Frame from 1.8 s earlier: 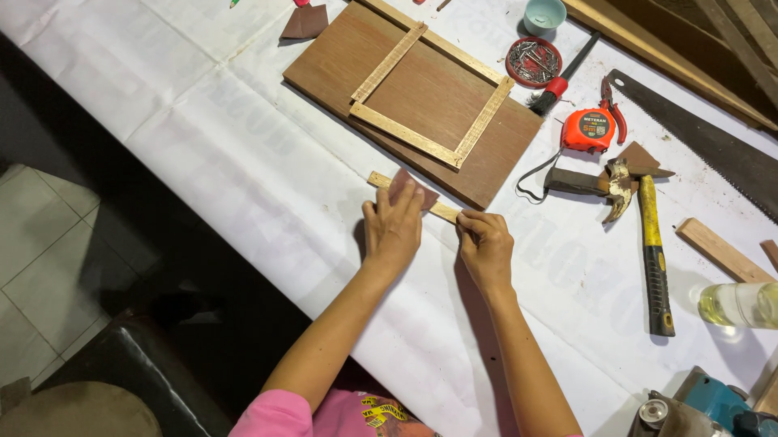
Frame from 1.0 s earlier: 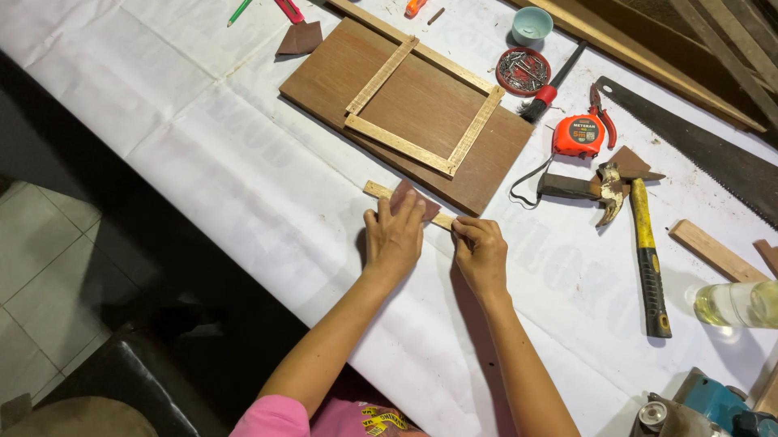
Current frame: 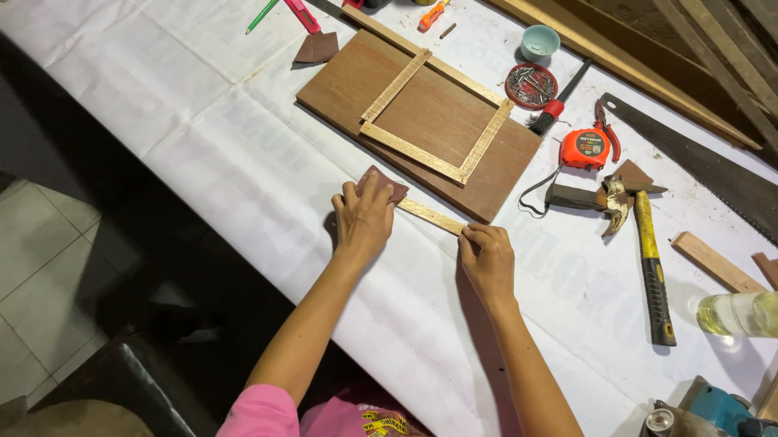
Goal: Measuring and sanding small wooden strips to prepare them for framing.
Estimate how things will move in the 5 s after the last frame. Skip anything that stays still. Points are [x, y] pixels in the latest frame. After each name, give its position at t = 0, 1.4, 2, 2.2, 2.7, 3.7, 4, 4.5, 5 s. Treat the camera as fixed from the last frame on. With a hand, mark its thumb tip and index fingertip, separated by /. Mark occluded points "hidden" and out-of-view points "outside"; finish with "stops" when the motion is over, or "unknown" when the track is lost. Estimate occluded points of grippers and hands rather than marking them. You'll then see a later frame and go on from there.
short light wooden strip: [424, 214] [434, 234] [400, 239] [363, 221] [236, 150] [131, 20] outside outside outside
folded maroon sandpaper: [382, 188] [420, 248] [399, 245] [376, 232] [284, 176] [202, 85] [195, 68] [158, 35] [156, 28]
left hand: [390, 209]/[388, 193] [408, 262]/[413, 225] [387, 256]/[390, 223] [364, 246]/[366, 209] [276, 192]/[274, 152] [196, 103]/[191, 60] [186, 88]/[181, 46] [150, 41]/[144, 9] [154, 45]/[141, 5]
right hand: [462, 236]/[465, 232] [451, 243]/[450, 224] [430, 241]/[423, 228] [408, 225]/[391, 211] [324, 168]/[293, 151] [227, 59]/[198, 46] [210, 24]/[195, 15] [185, 0]/outside outside

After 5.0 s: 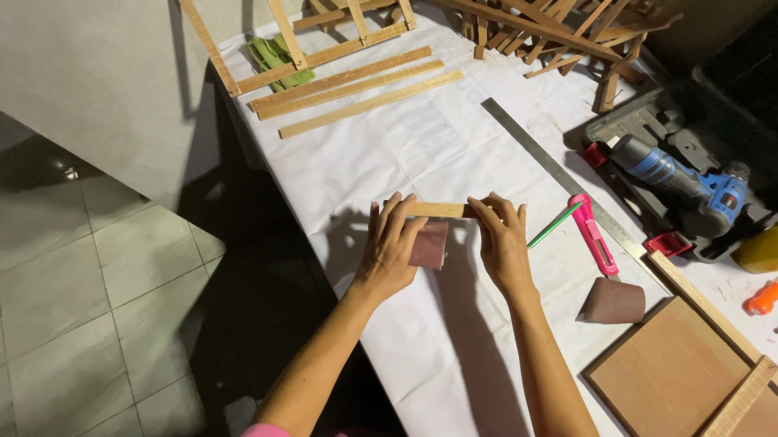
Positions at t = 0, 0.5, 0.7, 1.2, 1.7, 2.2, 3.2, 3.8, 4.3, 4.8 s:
short light wooden strip: [439, 210] [434, 187] [423, 168] [377, 113] [361, 88] [362, 90] [356, 97] stops
folded maroon sandpaper: [425, 244] [418, 221] [408, 204] [374, 148] [358, 121] [360, 118] [395, 133] [465, 139] [495, 115] [494, 122]
left hand: [411, 253]/[424, 221] [405, 238]/[413, 200] [399, 222]/[405, 180] [369, 177]/[370, 130] [358, 156]/[357, 110] [360, 150]/[356, 112] [391, 166]/[393, 118] [450, 170]/[466, 128] [477, 144]/[501, 112] [480, 155]/[499, 118]
right hand: [480, 218]/[469, 199] [476, 197]/[462, 176] [464, 176]/[449, 155] [422, 117]/[404, 100] [403, 96]/[383, 78] [399, 107]/[382, 80] [417, 144]/[409, 117] [482, 159]/[484, 138] [500, 142]/[508, 126] [499, 147]/[506, 135]

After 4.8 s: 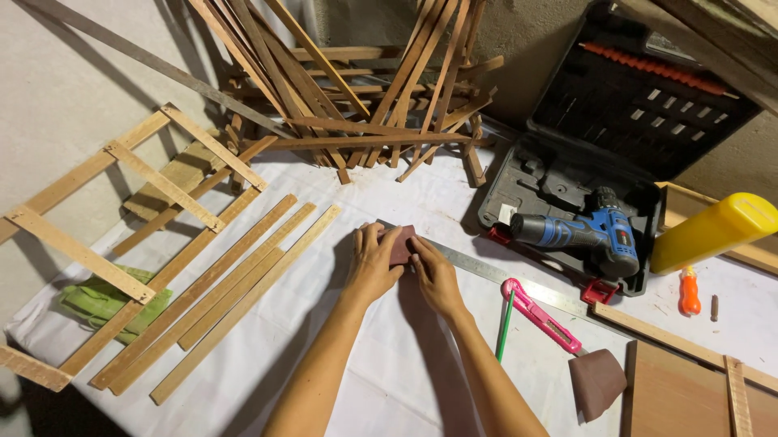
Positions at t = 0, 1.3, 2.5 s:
folded maroon sandpaper: [399, 244] [394, 262] [394, 262]
left hand: [399, 270]/[399, 229] [443, 345]/[442, 305] [480, 336]/[478, 298]
right hand: [414, 256]/[413, 238] [452, 341]/[456, 311] [500, 331]/[515, 298]

